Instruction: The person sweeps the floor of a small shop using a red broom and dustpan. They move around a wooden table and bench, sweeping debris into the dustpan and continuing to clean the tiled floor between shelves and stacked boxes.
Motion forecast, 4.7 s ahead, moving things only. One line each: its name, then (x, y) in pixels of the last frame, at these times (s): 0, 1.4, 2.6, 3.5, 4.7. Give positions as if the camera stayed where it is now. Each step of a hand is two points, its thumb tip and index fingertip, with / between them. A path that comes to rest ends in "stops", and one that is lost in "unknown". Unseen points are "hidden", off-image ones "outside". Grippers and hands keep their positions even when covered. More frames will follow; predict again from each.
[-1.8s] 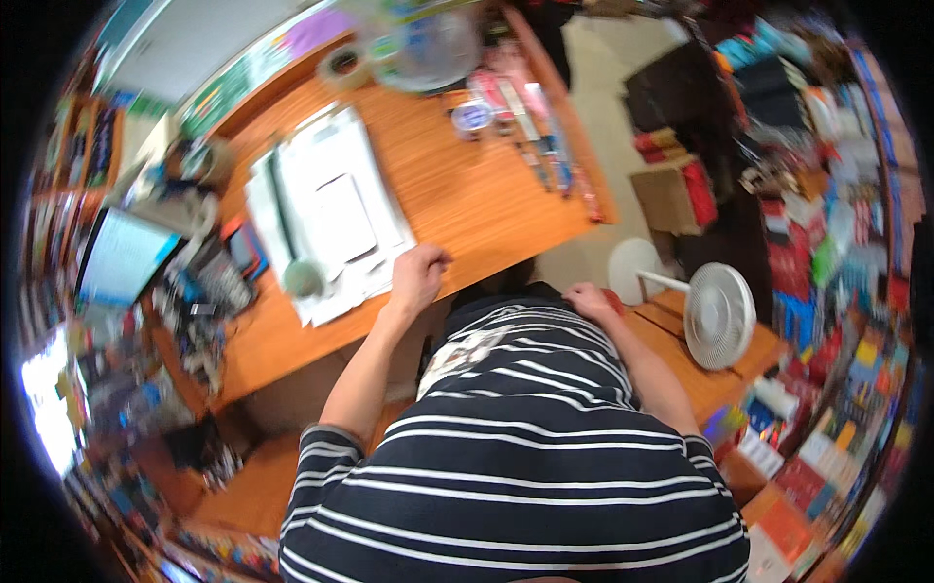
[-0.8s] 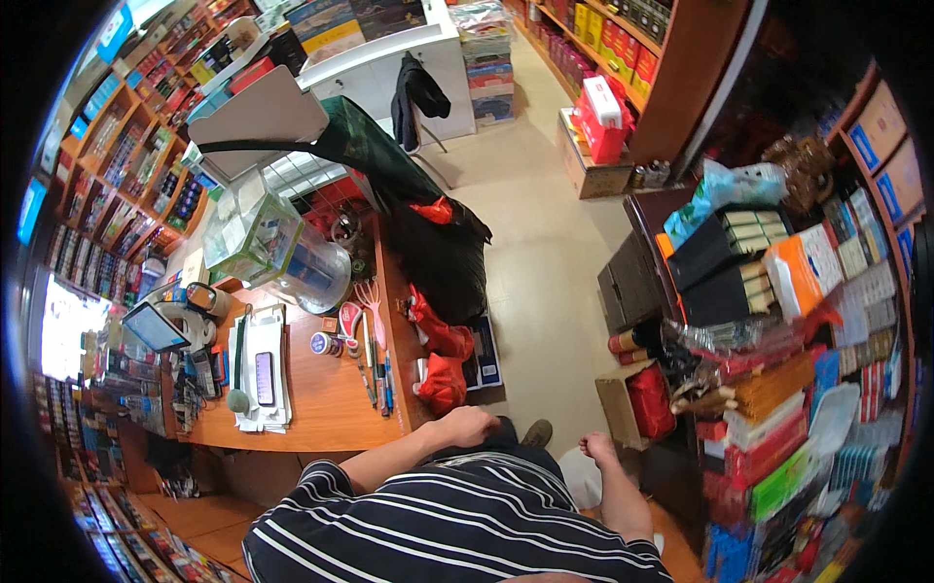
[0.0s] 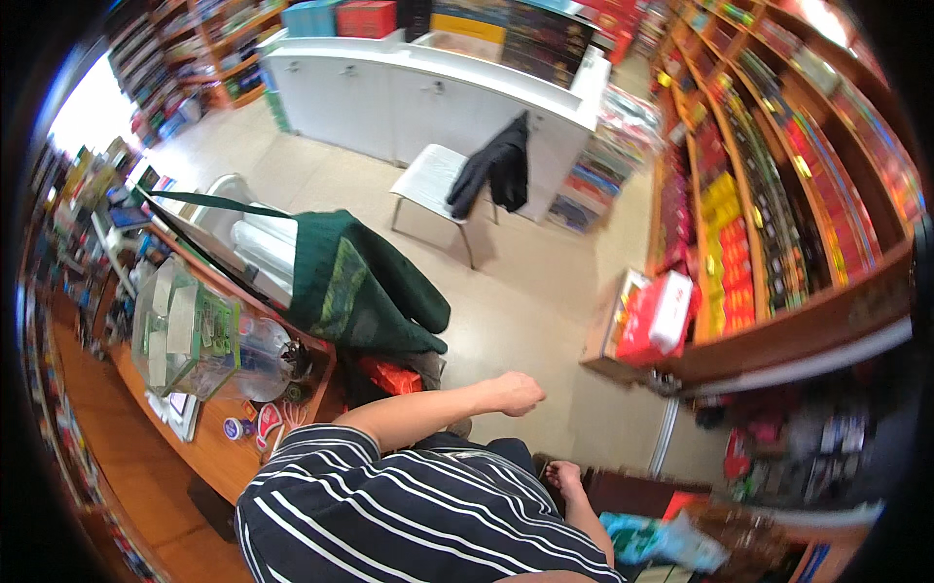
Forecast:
left hand: (527, 407)/(529, 403) (341, 217)/(345, 220) (204, 137)/(206, 139) (222, 81)/(223, 83) (311, 22)/(307, 27)
right hand: (554, 462)/(549, 465) (420, 169)/(421, 171) (270, 108)/(270, 107) (268, 70)/(266, 72) outside

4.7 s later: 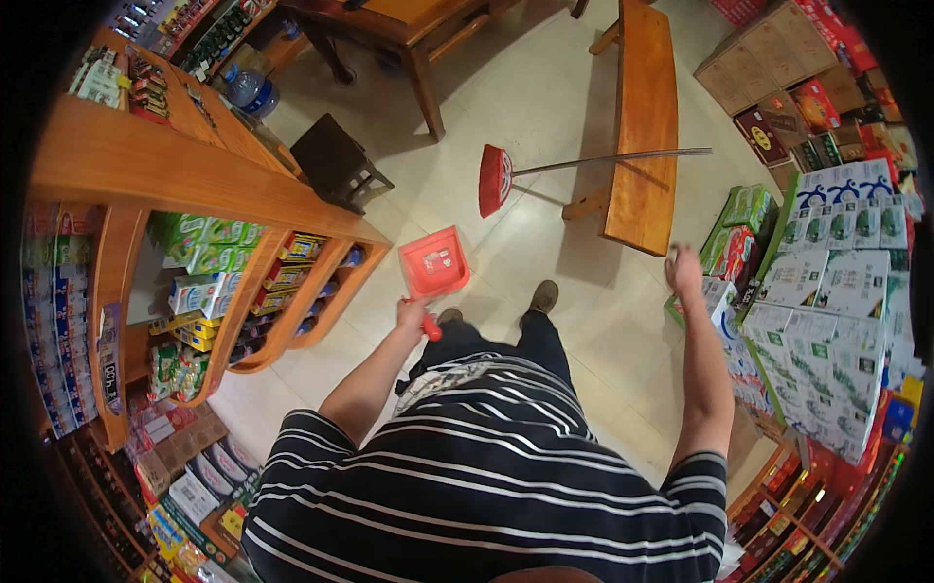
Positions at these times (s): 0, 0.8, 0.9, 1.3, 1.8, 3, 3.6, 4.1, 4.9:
red broom with long metal handle: (496, 179) (488, 175) (486, 176) (510, 73) (570, 29) (529, 65) (480, 73) (500, 119) (519, 122)
red long-handled dustpan: (435, 264) (432, 267) (433, 267) (443, 259) (457, 216) (458, 213) (460, 203) stops
left hand: (431, 298)/(415, 295) (415, 329)/(410, 330) (414, 328)/(408, 327) (426, 296)/(420, 293) (439, 255)/(435, 257) (454, 245)/(447, 247) (446, 224)/(443, 227) (457, 223)/(452, 223) (462, 215)/(457, 216)
right hand: (670, 259)/(673, 247) (679, 171)/(682, 173) (672, 187)/(678, 189) (664, 150)/(673, 156) (586, 65)/(590, 71) (589, 141)/(592, 145) (542, 77)/(542, 83) (652, 176)/(660, 189) (674, 177)/(683, 195)

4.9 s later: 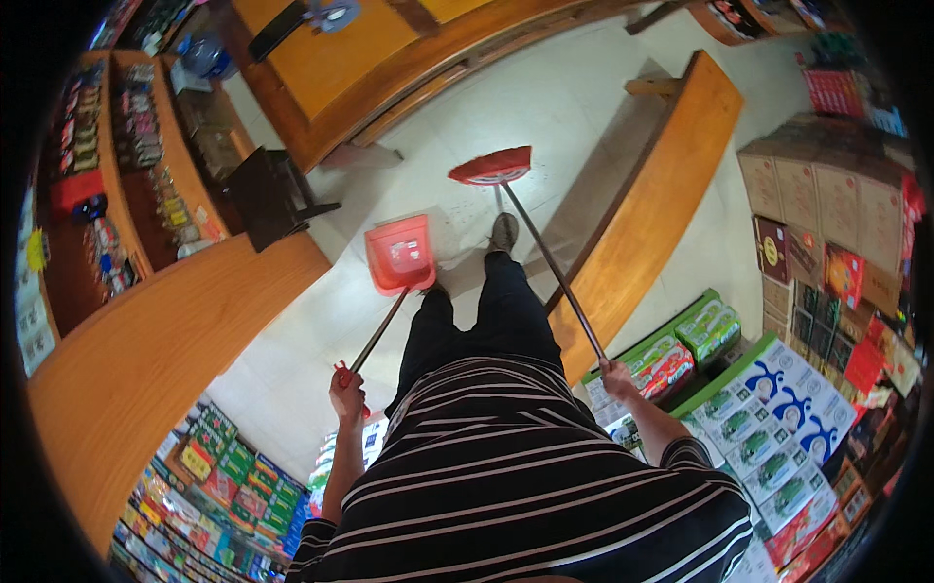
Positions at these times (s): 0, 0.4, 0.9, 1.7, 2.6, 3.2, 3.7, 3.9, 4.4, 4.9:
red broom with long metal handle: (492, 168) (605, 88) (515, 192) (383, 243) (458, 265) (417, 327) (343, 377) (336, 361) (347, 313) (349, 347)
red long-handled dustpan: (401, 255) (402, 243) (383, 252) (344, 314) (377, 346) (364, 349) (361, 349) (360, 357) (357, 388) (357, 405)
left hand: (357, 376)/(354, 372) (358, 379)/(351, 369) (313, 372)/(305, 359) (311, 418)/(300, 406) (336, 418)/(329, 403) (329, 394)/(330, 385) (331, 394)/(333, 382) (329, 405)/(329, 396) (338, 477)/(328, 466) (340, 498)/(331, 488)
right hand: (602, 359)/(604, 372) (580, 236)/(577, 243) (514, 355)/(508, 375) (503, 375)/(513, 385) (496, 402)/(506, 407) (459, 430)/(457, 445) (482, 485)/(491, 499) (487, 480)/(499, 490) (490, 398)/(495, 394) (509, 422)/(514, 419)

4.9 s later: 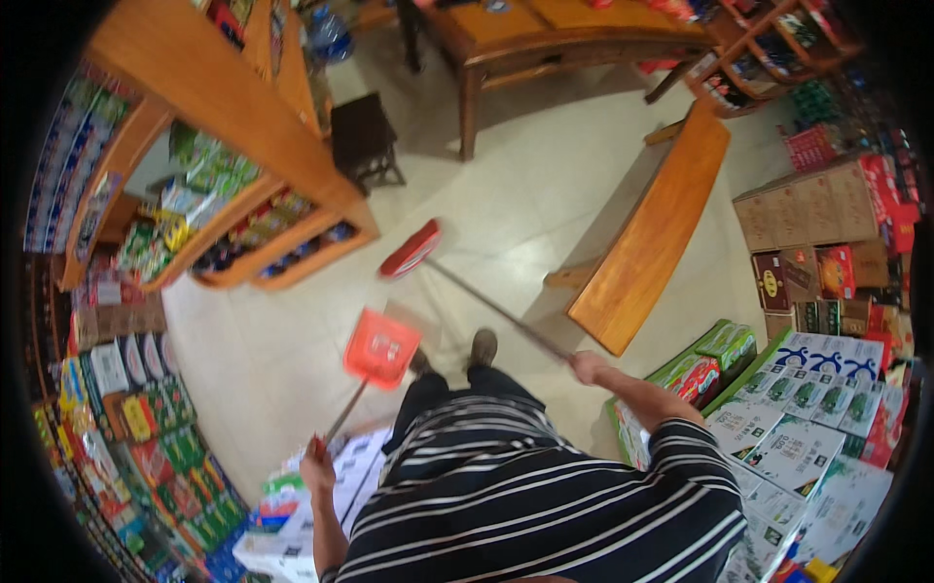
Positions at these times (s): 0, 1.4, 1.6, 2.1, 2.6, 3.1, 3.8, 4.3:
red broom with long metal handle: (412, 251) (466, 297) (488, 304) (418, 305) (421, 300) (596, 385) (605, 362) (604, 338)
red long-handled dustpan: (381, 348) (395, 285) (391, 287) (394, 294) (396, 293) (406, 293) (426, 287) (426, 287)
long wooden bench: (658, 230) (658, 230) (658, 230) (658, 230) (658, 230) (658, 230) (638, 258) (583, 229)
left hand: (322, 454)/(314, 438) (299, 323)/(305, 307) (311, 306)/(320, 292) (322, 296)/(332, 288) (319, 298)/(327, 288) (318, 298)/(315, 269) (578, 321)/(568, 325) (509, 240)/(509, 243)
right hand: (570, 361)/(572, 364) (483, 474)/(473, 491) (498, 495)/(483, 510) (416, 443)/(409, 461) (457, 508)/(444, 524) (521, 506)/(506, 512) (549, 497)/(533, 504) (541, 484)/(519, 494)

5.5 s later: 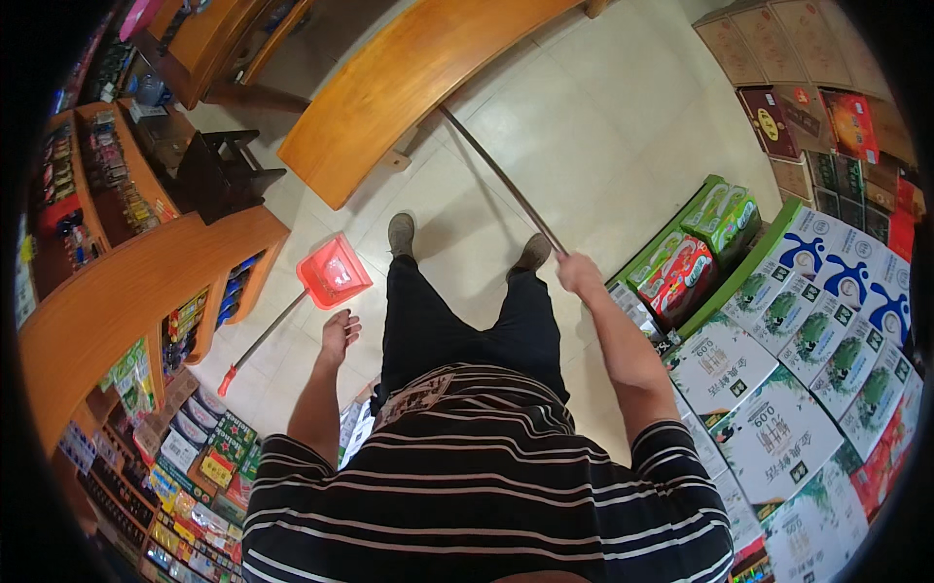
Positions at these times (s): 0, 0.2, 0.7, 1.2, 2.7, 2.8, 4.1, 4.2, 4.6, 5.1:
red broom with long metal handle: (450, 118) (532, 167) (566, 58) (606, 52) hidden hidden outside outside outside outside
left hand: (345, 312)/(350, 310) (400, 353)/(406, 352) (458, 301)/(464, 299) (498, 136)/(504, 133) outside outside outside outside outside outside
right hand: (563, 257)/(569, 266) (656, 343)/(660, 350) (680, 271)/(681, 284) (699, 172)/(702, 184) outside outside outside outside outside outside

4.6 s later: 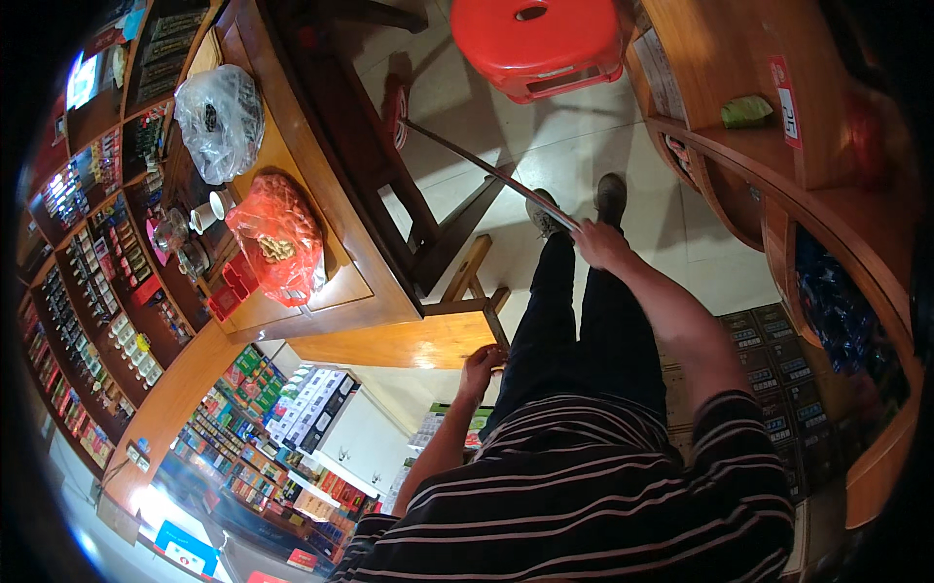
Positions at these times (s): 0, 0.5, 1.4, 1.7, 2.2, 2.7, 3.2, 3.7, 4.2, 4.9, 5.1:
red broom with long metal handle: (395, 114) (498, 126) (519, 167) (473, 106) (586, 133) (592, 115) (522, 133) (549, 135) (392, 38) (554, 100) (502, 5)
red plastic stool: (536, 36) (536, 36) (499, 64) (446, 75) (465, 88) (444, 112) (423, 158) stops
left hand: (497, 351)/(501, 347) (502, 128)/(523, 130) (451, 84)/(467, 61) (381, 84)/(402, 60) (418, 122)/(427, 101) (427, 166)/(428, 148) (418, 192)/(425, 175) (544, 282)/(546, 276) (394, 258)/(368, 235) stops
right hand: (581, 240)/(589, 240) (701, 314)/(713, 318) (561, 197)/(573, 201) (673, 276)/(682, 284) (732, 408)/(731, 420) (722, 413)/(720, 428) (727, 375)/(731, 387) (740, 350)/(750, 360) (614, 187)/(621, 190) (723, 349)/(725, 370) (702, 245)/(705, 262)

